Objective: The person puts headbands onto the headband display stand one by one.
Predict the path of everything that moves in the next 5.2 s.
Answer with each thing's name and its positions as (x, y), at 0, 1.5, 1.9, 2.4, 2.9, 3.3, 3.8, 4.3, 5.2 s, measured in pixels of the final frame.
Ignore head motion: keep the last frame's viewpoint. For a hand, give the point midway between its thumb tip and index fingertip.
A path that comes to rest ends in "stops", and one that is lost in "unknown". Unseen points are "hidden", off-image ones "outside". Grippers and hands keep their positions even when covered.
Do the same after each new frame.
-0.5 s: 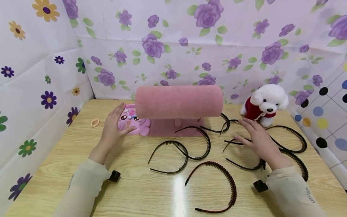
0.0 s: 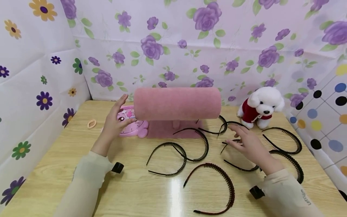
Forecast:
black toothed headband: (206, 142) (206, 142) (206, 143) (206, 143) (209, 141) (216, 138) (229, 130) (243, 119) (235, 100)
left hand: (132, 108) (138, 100) stops
right hand: (224, 132) (204, 143) (204, 143) (205, 141) (207, 140) (213, 135) (226, 127) (239, 117) (228, 95)

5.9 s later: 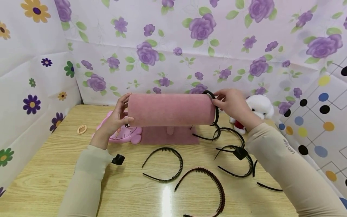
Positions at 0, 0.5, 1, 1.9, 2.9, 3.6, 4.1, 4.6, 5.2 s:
black toothed headband: (216, 105) (210, 107) (208, 107) (207, 108) (192, 108) (181, 109) (173, 110) (165, 110) (157, 109)
right hand: (209, 99) (204, 100) (205, 101) (202, 110) (187, 107) (176, 105) (169, 103) (161, 102) (152, 102)

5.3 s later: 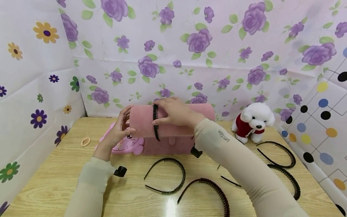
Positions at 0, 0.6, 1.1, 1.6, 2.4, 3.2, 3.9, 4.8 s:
black toothed headband: (156, 119) (148, 119) (144, 119) (140, 119) stops
right hand: (151, 112) (144, 113) unknown

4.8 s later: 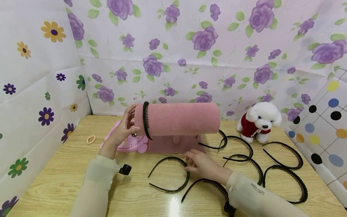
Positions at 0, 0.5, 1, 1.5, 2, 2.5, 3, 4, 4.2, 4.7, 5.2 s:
dark brown toothed headband: (187, 166) (186, 166) (186, 165) (187, 162) (193, 158) (203, 153) (217, 146) (241, 130) (242, 124) (237, 113) (226, 111)
right hand: (181, 162) (181, 163) (182, 163) (183, 160) (187, 154) (195, 150) (208, 142) (230, 126) (231, 121) (227, 109) (217, 103)

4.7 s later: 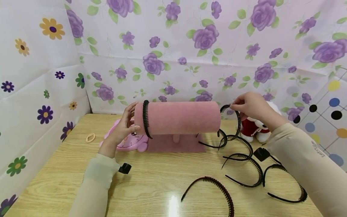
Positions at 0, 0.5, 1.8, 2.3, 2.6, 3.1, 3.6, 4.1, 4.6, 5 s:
dark brown toothed headband: (237, 113) (227, 110) (216, 114) (213, 115) (214, 114) (213, 113) (213, 113) (208, 114) (201, 116) (195, 116)
right hand: (227, 108) (217, 102) (207, 102) (204, 101) (205, 101) (207, 106) (206, 113) (201, 114) (194, 114) (189, 114)

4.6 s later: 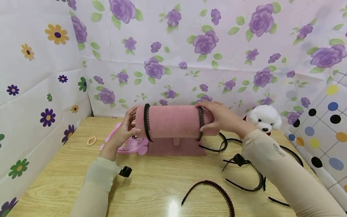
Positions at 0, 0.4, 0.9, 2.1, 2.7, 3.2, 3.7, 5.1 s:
dark brown toothed headband: (201, 119) (196, 119) (190, 119) (178, 120) (171, 120) (165, 120) (161, 120) (157, 120)
right hand: (195, 117) (190, 117) (184, 118) (172, 118) (165, 119) (160, 118) (156, 118) (159, 112)

